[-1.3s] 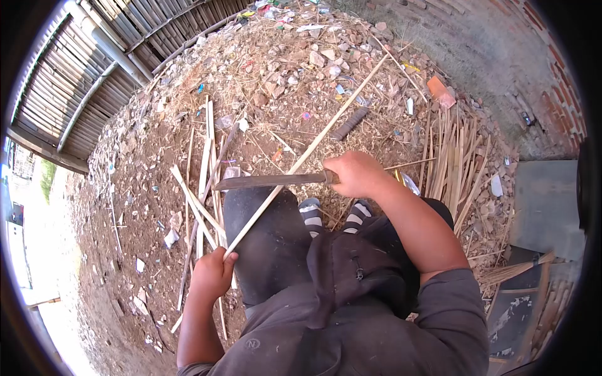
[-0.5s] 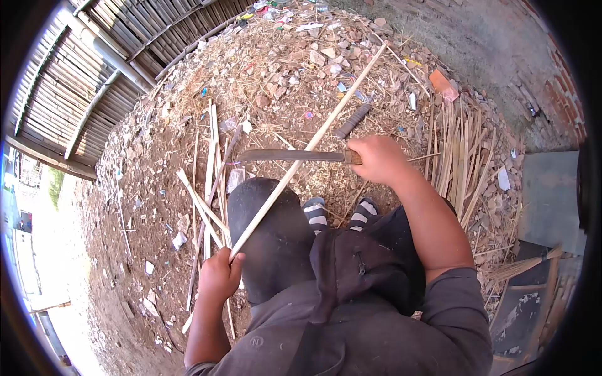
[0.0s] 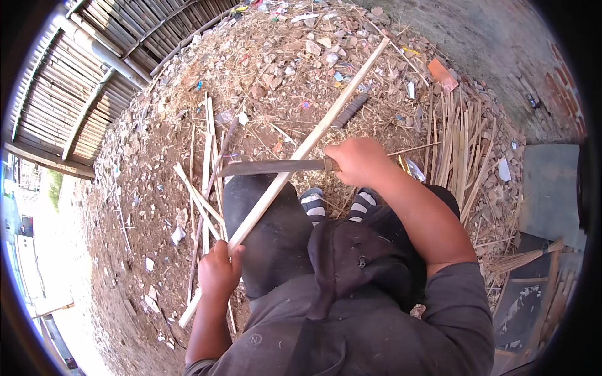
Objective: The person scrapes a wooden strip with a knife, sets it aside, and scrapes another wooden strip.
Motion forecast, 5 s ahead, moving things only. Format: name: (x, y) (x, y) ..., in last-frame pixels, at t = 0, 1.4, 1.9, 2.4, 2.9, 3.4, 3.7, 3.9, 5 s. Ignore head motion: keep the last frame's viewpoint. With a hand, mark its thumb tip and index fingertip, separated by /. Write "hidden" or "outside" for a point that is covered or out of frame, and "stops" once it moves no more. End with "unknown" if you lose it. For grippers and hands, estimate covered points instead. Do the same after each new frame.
long knife with wooden handle: (287, 166) (337, 102) (318, 124) (374, 76) (363, 73) (323, 104) (307, 149) (305, 135) (302, 125)
long pale wooden strip: (281, 180) (285, 175) (293, 170) (300, 172) (321, 176) (305, 190) (286, 193) (283, 196) (274, 199)
left hand: (240, 246)/(226, 255) (240, 244)/(224, 252) (238, 245)/(222, 251) (233, 259)/(219, 261) (280, 249)/(256, 228) (293, 224)/(282, 212) (282, 215)/(267, 224) (280, 215)/(267, 223) (276, 210)/(264, 221)
right hand: (342, 168)/(341, 161) (366, 137)/(366, 129) (367, 149)/(365, 140) (376, 131)/(378, 129) (370, 138)/(363, 130) (366, 148)/(364, 136) (358, 162)/(362, 154) (350, 162)/(354, 153) (349, 155)/(348, 148)

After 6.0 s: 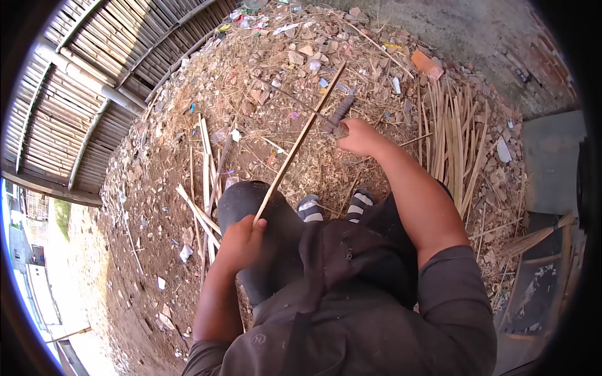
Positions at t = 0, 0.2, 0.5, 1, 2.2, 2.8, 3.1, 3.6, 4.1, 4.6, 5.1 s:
long knife with wooden handle: (306, 106) (282, 140) (316, 96) (282, 146) (296, 112) (279, 170) (286, 170) (280, 152) (276, 175) (287, 150) (322, 102)
left hand: (263, 220)/(254, 231) (264, 219)/(255, 231) (260, 219)/(252, 231) (259, 216)/(256, 227) (263, 219)/(254, 231) (271, 225)/(260, 232) (273, 227)/(260, 229) (271, 224)/(259, 226) (271, 225)/(258, 228) stops
right hand: (339, 146)/(337, 138) (333, 162)/(330, 150) (345, 138)/(350, 130) (328, 159)/(331, 139) (339, 141)/(340, 133) (340, 166)/(338, 157) (338, 164)/(337, 155) (330, 155)/(330, 148) (327, 164)/(327, 156) (339, 155)/(338, 148) (356, 132)/(355, 124)

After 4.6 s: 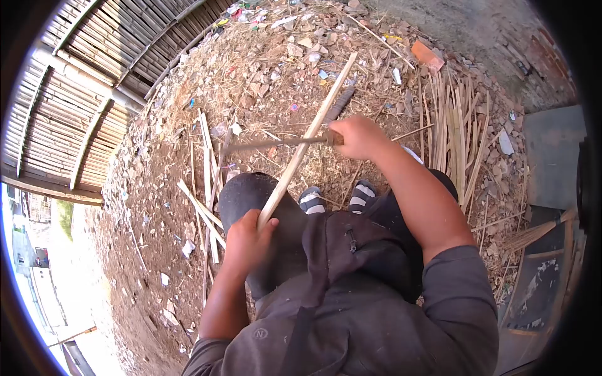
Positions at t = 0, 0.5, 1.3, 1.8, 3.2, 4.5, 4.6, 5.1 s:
long knife with wooden handle: (287, 142) (321, 93) (303, 114) (297, 136) (277, 144) (268, 144) (265, 154) (279, 124)
long pale wooden strip: (273, 200) (273, 201) (279, 200) (276, 201) (258, 196) (252, 211) stops
left hand: (274, 222)/(261, 223) (273, 221)/(259, 220) (271, 222)/(262, 220) (269, 220)/(260, 218) (243, 230)/(237, 242) (240, 241)/(236, 252) stops
right hand: (339, 146)/(338, 139) (356, 123)/(356, 114) (358, 128)/(360, 119) (354, 133)/(354, 123) (327, 154)/(333, 144) (316, 156)/(319, 146) (318, 162)/(319, 152) (323, 152)/(324, 143)

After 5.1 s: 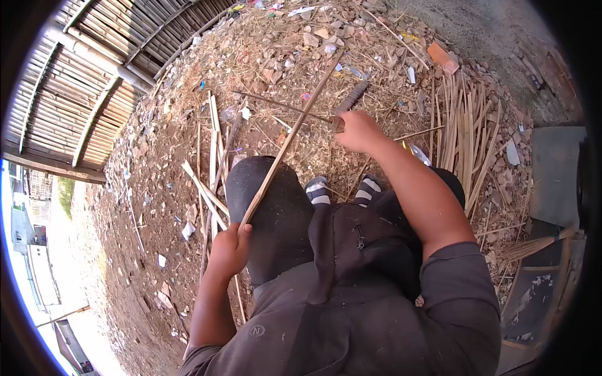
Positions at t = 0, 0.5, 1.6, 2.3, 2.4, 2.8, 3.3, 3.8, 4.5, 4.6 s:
long knife with wooden handle: (293, 109) (299, 101) (289, 147) (289, 132) (307, 100) (308, 97) (279, 143) (299, 103) (272, 124) (268, 125)
right hand: (336, 141)/(337, 132) (348, 127)/(347, 118) (342, 146)/(339, 134) (340, 144)/(338, 133) (346, 128)/(344, 118) (348, 128)/(349, 122) (334, 148)/(329, 135) (335, 132)/(335, 126) (320, 141)/(318, 132) (318, 144)/(316, 135)

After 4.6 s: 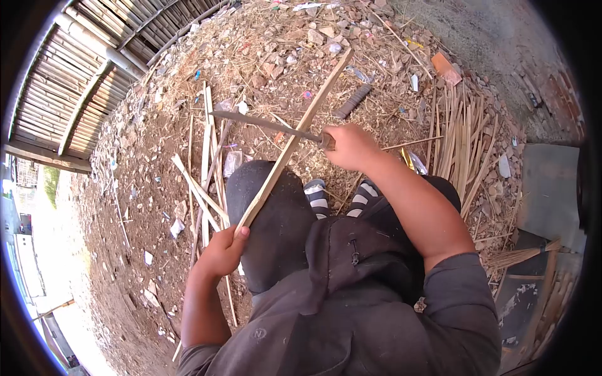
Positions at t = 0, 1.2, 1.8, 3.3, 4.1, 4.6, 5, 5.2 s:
long knife with wooden handle: (277, 127) (277, 121) (292, 103) (330, 92) (327, 106) (354, 81) (372, 72) (359, 73)
long pale wooden strip: (261, 197) (255, 197) (255, 199) (272, 184) (271, 199) (268, 194) stops
left hand: (246, 228)/(243, 243) (241, 228)/(240, 243) (243, 230)/(242, 245) (244, 244)/(236, 257) (249, 251)/(238, 255) (245, 246)/(235, 253) stops
right hand: (330, 151)/(328, 142) (329, 146)/(328, 138) (337, 128)/(337, 120) (376, 121)/(376, 114) (377, 132)/(374, 123) (380, 117)/(382, 108) (396, 119)/(398, 114) (391, 119)/(394, 106)

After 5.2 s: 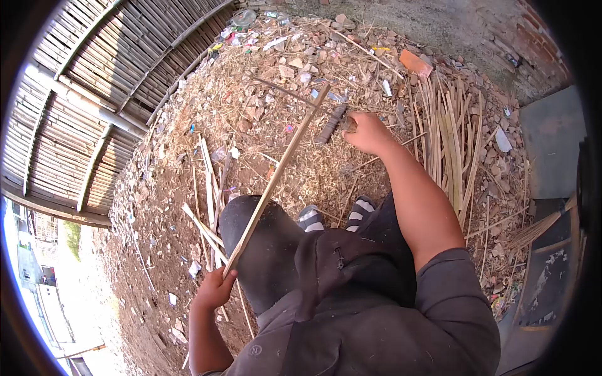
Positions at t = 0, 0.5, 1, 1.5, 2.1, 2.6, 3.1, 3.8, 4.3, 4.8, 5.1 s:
long knife with wooden handle: (306, 102) (293, 115) (284, 139) (274, 154) (287, 136) (273, 154) (290, 129) (284, 170) (318, 94) (280, 151) (280, 141)
right hand: (346, 134)/(348, 121) (332, 141)/(340, 131) (330, 155)/(332, 143) (325, 161)/(323, 152) (326, 158)/(323, 148) (317, 167)/(316, 157) (324, 150)/(323, 144) (329, 154)/(327, 146) (346, 133)/(348, 126) (326, 156)/(326, 146) (325, 154)/(328, 145)

